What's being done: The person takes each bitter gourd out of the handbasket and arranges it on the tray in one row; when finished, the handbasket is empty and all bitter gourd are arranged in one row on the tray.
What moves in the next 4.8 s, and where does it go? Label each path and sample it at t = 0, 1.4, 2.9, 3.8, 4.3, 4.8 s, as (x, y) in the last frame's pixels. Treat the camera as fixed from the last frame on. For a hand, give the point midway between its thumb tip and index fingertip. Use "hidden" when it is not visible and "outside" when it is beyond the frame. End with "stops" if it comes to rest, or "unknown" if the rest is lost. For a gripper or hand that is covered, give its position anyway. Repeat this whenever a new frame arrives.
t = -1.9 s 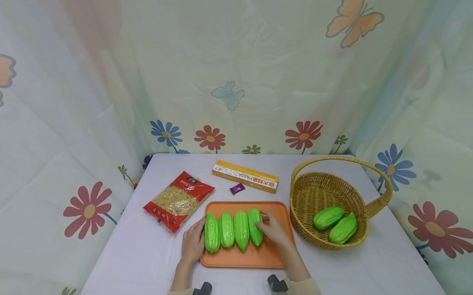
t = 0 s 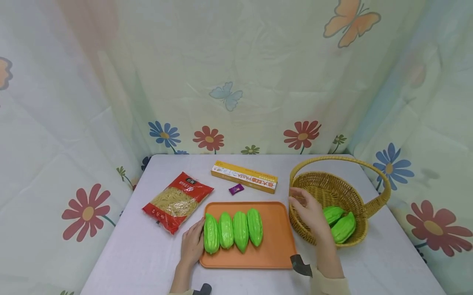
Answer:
green bitter gourd: (330, 216) (330, 216) (313, 219) (302, 210) (302, 206) (298, 206)
right hand: (300, 193) (354, 187) (312, 204) (307, 192) (310, 186) (307, 186)

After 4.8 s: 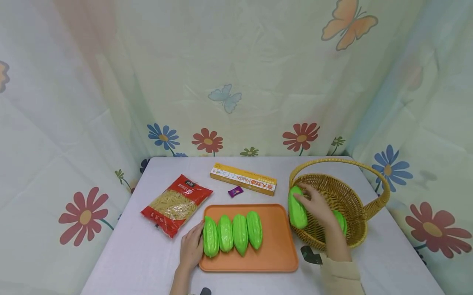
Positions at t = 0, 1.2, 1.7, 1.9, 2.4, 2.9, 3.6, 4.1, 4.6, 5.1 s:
green bitter gourd: (297, 208) (274, 229) (272, 230) stops
right hand: (306, 188) (281, 209) (282, 210) (280, 212) (278, 213) (278, 213) (304, 199) (338, 204) (342, 211) (341, 215)

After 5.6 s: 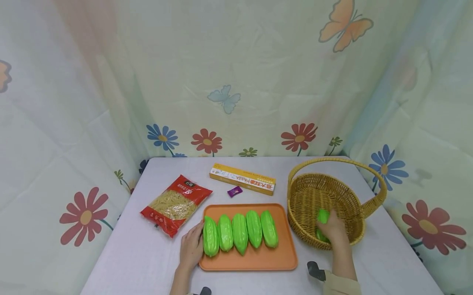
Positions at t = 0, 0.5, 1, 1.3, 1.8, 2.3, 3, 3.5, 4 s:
green bitter gourd: (324, 225) (319, 223) (313, 212) (308, 209) (298, 210) (286, 215) (278, 223) stops
right hand: (336, 215) (331, 212) (328, 202) (322, 198) (309, 199) (297, 205) (289, 213) (290, 216) (290, 219)

